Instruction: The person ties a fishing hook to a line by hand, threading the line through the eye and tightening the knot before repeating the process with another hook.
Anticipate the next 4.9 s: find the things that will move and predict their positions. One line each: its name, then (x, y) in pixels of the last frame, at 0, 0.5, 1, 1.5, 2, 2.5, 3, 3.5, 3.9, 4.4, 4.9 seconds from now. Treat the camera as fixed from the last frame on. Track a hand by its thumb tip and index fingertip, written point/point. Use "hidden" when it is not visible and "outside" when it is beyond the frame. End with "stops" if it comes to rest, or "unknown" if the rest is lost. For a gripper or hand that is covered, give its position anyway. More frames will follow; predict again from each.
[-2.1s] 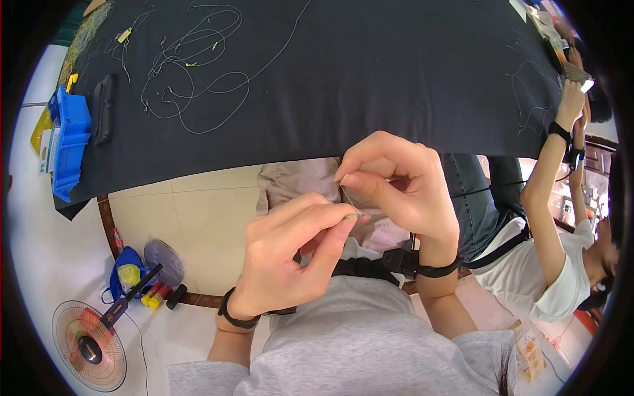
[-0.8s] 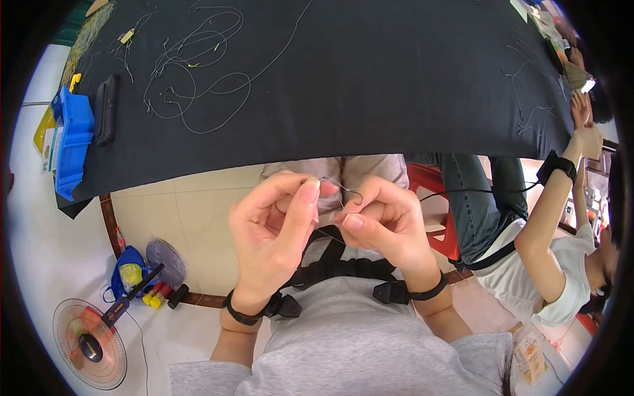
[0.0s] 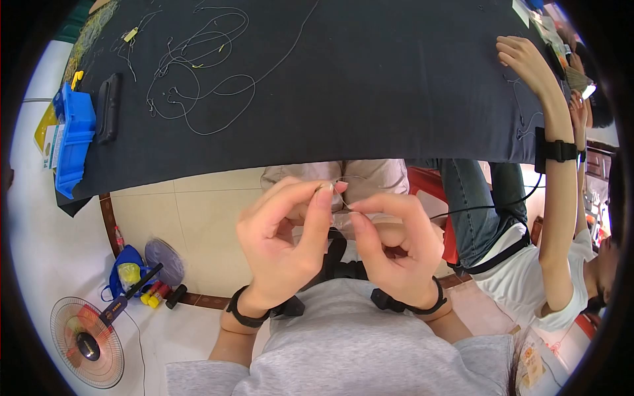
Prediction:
small metal fishing hook: (328, 185) (330, 193) (335, 198) (357, 216) (356, 234) (309, 195) (314, 183) (264, 241) (266, 293) (300, 272) (360, 170)
short grey fishing line: (344, 201) (341, 205) (344, 208) (354, 210) (347, 216) (324, 216) (318, 224) (282, 261) (289, 279) (312, 267) (400, 158)
left hand: (326, 199)/(331, 189) (326, 202)/(332, 188) (330, 204)/(339, 190) (342, 222)/(350, 213) (342, 237)/(356, 237) (308, 206)/(322, 201) (307, 195)/(323, 184) (253, 255)/(286, 245) (259, 302)/(286, 298) (292, 283)/(313, 278) (358, 180)/(375, 174)
right hand: (354, 220)/(360, 204) (353, 221)/(358, 208) (362, 231)/(356, 214) (370, 202)/(364, 193) (357, 209)/(356, 203) (336, 237)/(338, 234) (322, 243)/(323, 241) (326, 285)/(306, 257) (329, 255)/(289, 281) (339, 242)/(325, 261) (449, 139)/(433, 145)

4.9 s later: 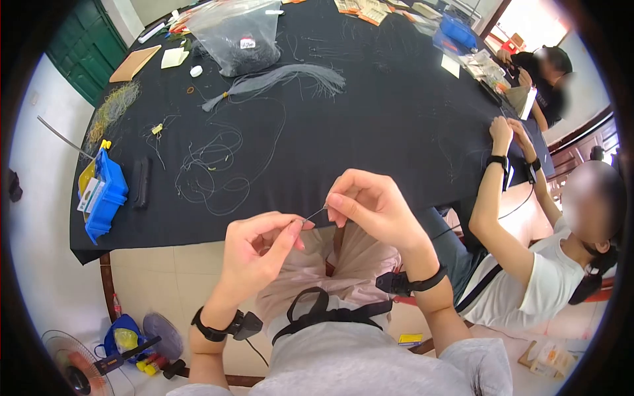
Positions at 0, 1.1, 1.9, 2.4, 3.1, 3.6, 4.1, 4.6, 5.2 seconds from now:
small metal fishing hook: (299, 221) (288, 106) (284, 112) (288, 113) (294, 115) (289, 112) stops
short grey fishing line: (315, 213) (310, 95) (324, 101) (320, 106) (304, 115) (308, 108) (311, 106) stops
left hand: (298, 225)/(308, 223) (288, 106)/(294, 113) (282, 114)/(287, 118) stops
right hand: (333, 199)/(331, 204) (335, 81)/(334, 88) (366, 87)/(367, 96) (347, 90)/(345, 78) (315, 116)/(317, 115) (328, 107)/(331, 106) (335, 104)/(339, 103) (336, 104)/(340, 104) (344, 99)/(347, 101)

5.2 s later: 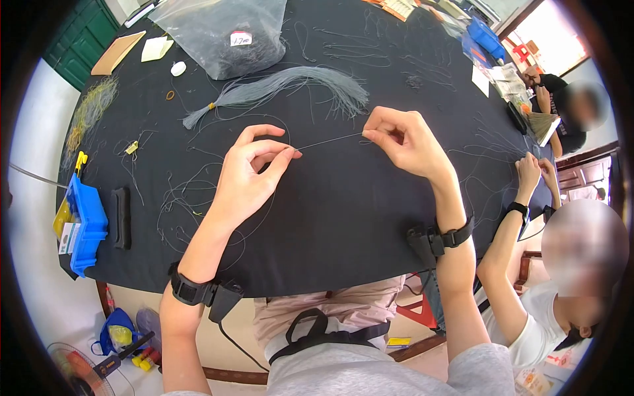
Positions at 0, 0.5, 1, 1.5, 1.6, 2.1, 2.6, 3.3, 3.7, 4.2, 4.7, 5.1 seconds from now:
small metal fishing hook: (295, 149) (294, 150) (293, 150) (293, 148) (292, 148) (306, 152) (317, 166) (316, 162) (315, 167) (317, 171) stops
short grey fishing line: (333, 140) (337, 138) (344, 134) (347, 133) (347, 132) (357, 144) (321, 164) (321, 160) (320, 166) (321, 171) stops
left hand: (290, 154)/(296, 152) (289, 154)/(296, 153) (289, 152)/(295, 152) (288, 152)/(294, 152) (288, 151)/(294, 152) (298, 156)/(304, 156) (293, 165)/(316, 151) (301, 164)/(311, 160) (304, 171)/(307, 178) (306, 175)/(308, 183) (305, 170)/(308, 185) (298, 166)/(313, 177)
right hand: (371, 134)/(374, 136) (377, 130)/(381, 133) (385, 126)/(390, 129) (393, 124)/(399, 128) (394, 124)/(399, 128) (399, 117)/(393, 98) (331, 166)/(325, 161) (329, 166)/(328, 159) (330, 171)/(326, 162) (327, 176)/(327, 166) stops

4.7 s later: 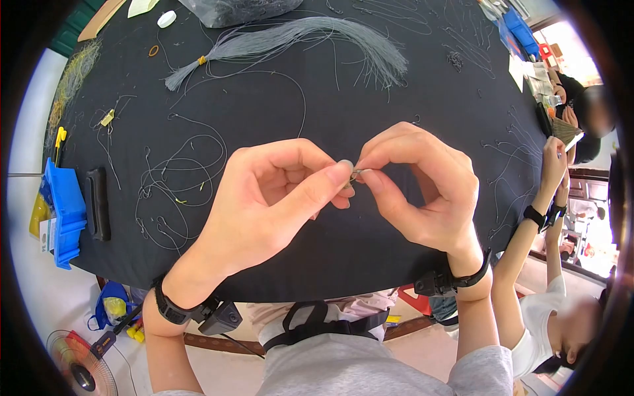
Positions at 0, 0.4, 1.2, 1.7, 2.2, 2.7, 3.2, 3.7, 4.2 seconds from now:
left hand: (341, 167)/(341, 187) (331, 160)/(349, 174) (336, 185)/(343, 174) (330, 181)/(336, 171) (332, 181)/(337, 171) (328, 178)/(337, 167) (330, 180)/(333, 172) (332, 183)/(334, 176) (328, 185)/(336, 174)
right hand: (370, 174)/(372, 164) (370, 175)/(374, 167) (371, 172)/(375, 166) (372, 180)/(369, 172) (376, 177)/(366, 177) (376, 179)/(367, 180) (375, 183)/(367, 180) (372, 186)/(367, 178) (374, 181)/(370, 175)

